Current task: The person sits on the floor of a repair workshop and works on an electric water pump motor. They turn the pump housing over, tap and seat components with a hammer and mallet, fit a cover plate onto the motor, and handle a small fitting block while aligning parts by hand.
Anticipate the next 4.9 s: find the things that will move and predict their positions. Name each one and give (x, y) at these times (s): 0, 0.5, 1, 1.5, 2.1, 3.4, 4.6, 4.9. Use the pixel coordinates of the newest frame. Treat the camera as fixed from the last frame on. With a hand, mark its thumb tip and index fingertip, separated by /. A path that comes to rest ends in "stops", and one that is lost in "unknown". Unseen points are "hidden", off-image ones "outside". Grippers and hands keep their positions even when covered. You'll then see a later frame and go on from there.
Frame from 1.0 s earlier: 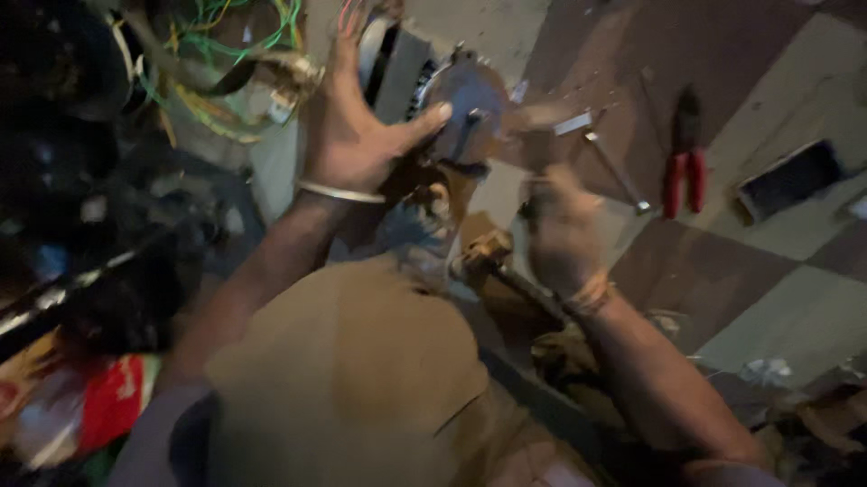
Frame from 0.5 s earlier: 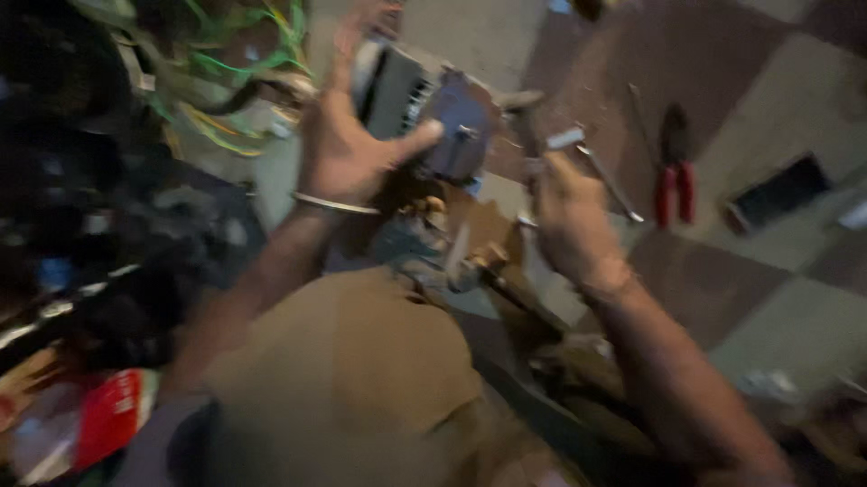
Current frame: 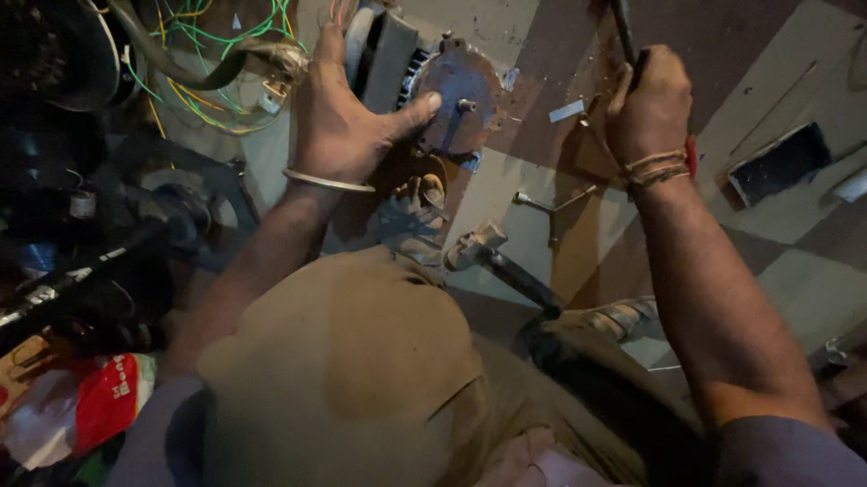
electric pump motor with round cover plate: (425, 85) (413, 94) (396, 110) (382, 119) (365, 110) (376, 109) (372, 113) (373, 117)
heavy block-headed mallet: (485, 253) (480, 244) (502, 241) (243, 173) (136, 153) (173, 145) (179, 174) (251, 181)
left hand: (432, 105)/(355, 9) (419, 117)/(367, 55) (401, 134)/(352, 58) (387, 132)/(328, 45) (378, 133)/(327, 57) (386, 139)/(328, 60) (378, 134)/(322, 57) (374, 136)/(334, 62)
right hand: (630, 71)/(640, 70) (500, 269)/(507, 255) (515, 272)/(513, 254) (493, 185)/(495, 135) (440, 199)/(436, 107) (445, 149)/(433, 88) (429, 209)/(445, 131) (466, 199)/(470, 132)

